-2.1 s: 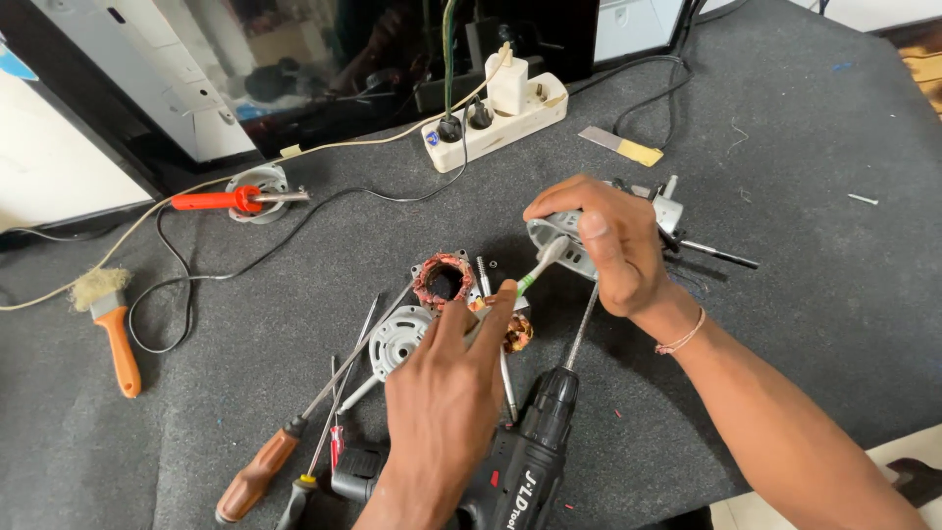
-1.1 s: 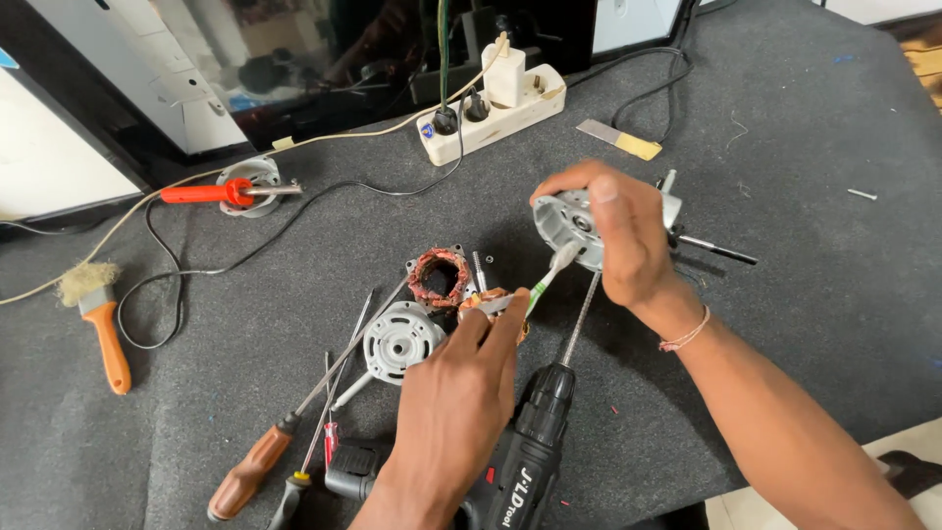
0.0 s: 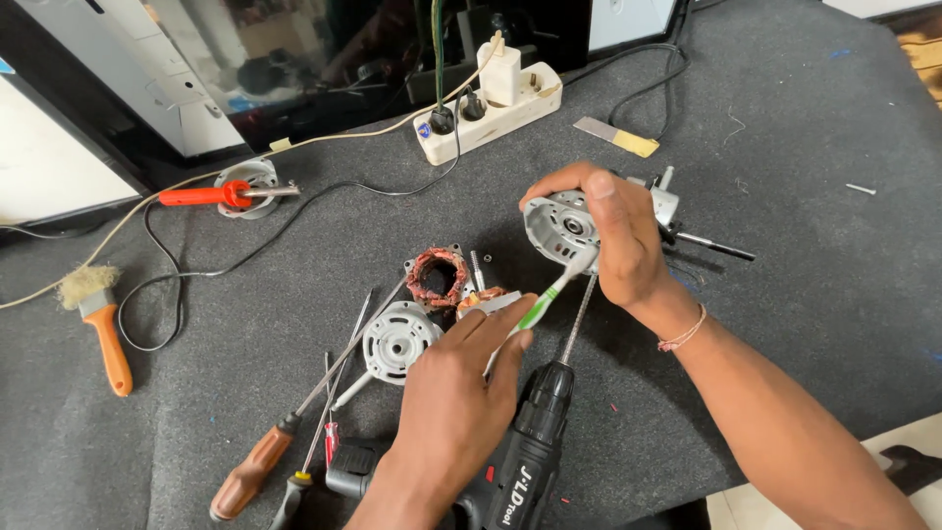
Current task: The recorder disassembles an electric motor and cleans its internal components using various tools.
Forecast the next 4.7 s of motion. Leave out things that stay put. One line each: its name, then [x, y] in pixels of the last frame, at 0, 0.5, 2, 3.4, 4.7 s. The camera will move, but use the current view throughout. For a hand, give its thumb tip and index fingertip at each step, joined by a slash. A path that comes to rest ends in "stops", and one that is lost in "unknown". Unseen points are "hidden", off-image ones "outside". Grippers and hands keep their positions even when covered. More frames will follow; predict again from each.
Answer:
silver motor end housing: [567, 230] [573, 245] [566, 271] [569, 278] [575, 251]
green and white toothbrush: [536, 311] [520, 266] [529, 286] [533, 296] [548, 299]
left hand: [517, 341]/[522, 301] [490, 316]/[501, 268] [484, 326]/[508, 278] [490, 345]/[517, 289] [502, 354]/[527, 293]
right hand: [600, 182]/[532, 206] [619, 145]/[527, 223] [606, 160]/[523, 250] [601, 178]/[533, 266] [640, 162]/[542, 224]

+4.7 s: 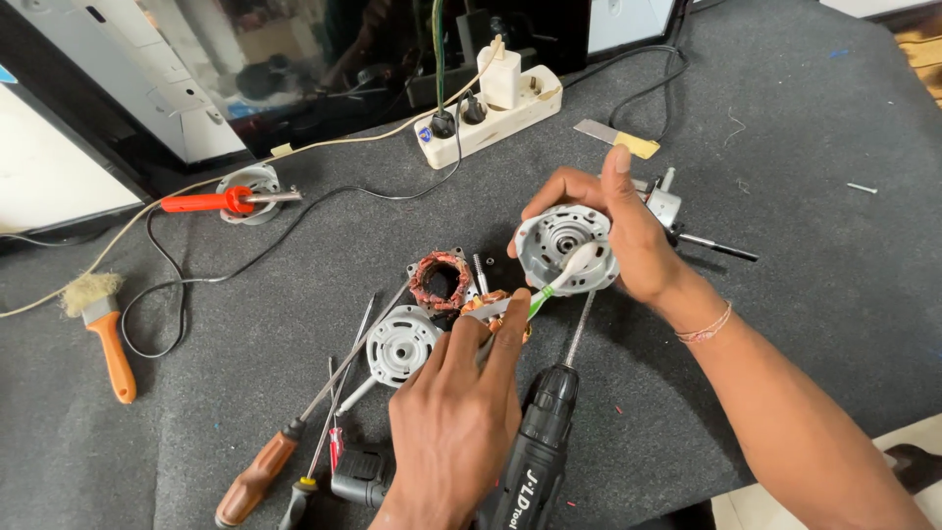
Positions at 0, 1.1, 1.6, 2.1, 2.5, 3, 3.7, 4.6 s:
green and white toothbrush: [540, 299] [533, 291] [526, 287] [523, 281] [504, 279] [515, 283] [511, 293] [496, 281]
left hand: [497, 355]/[519, 294] [492, 340]/[512, 287] [483, 337]/[506, 284] [483, 333]/[507, 277] [478, 331]/[484, 279] [492, 338]/[490, 283] [478, 337]/[492, 288] [466, 335]/[476, 284]
right hand: [625, 161]/[532, 224] [612, 185]/[521, 236] [615, 188]/[520, 236] [615, 182]/[525, 232] [622, 178]/[527, 227] [630, 176]/[535, 215] [623, 183]/[538, 214] [619, 195]/[539, 207]

